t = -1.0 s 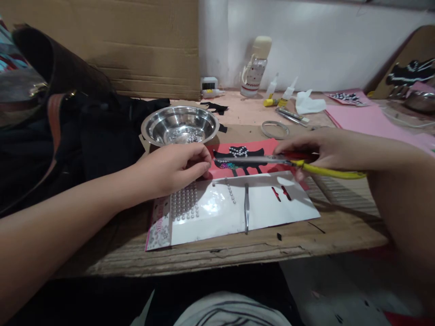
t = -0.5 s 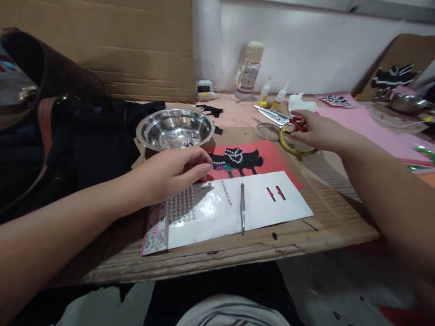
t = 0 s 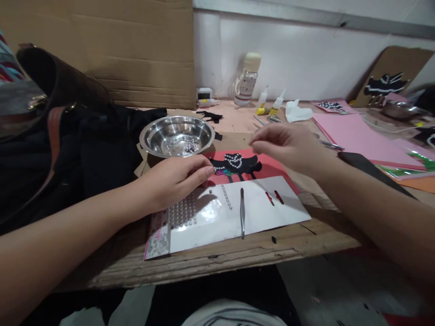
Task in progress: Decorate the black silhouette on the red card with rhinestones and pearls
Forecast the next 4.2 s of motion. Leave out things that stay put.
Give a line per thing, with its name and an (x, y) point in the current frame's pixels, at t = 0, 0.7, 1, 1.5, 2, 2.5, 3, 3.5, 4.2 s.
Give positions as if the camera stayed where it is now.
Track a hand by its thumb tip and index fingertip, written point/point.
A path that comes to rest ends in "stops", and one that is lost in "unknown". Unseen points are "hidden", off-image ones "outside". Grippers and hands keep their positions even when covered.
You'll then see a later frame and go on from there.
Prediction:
left hand: (215, 168)/(210, 179) (218, 168)/(212, 179) (218, 169)/(211, 180) (218, 175)/(214, 177) (219, 177)/(214, 177) (220, 177)/(214, 176) (220, 178)/(214, 176) (207, 178)/(210, 181) (207, 184)/(205, 187)

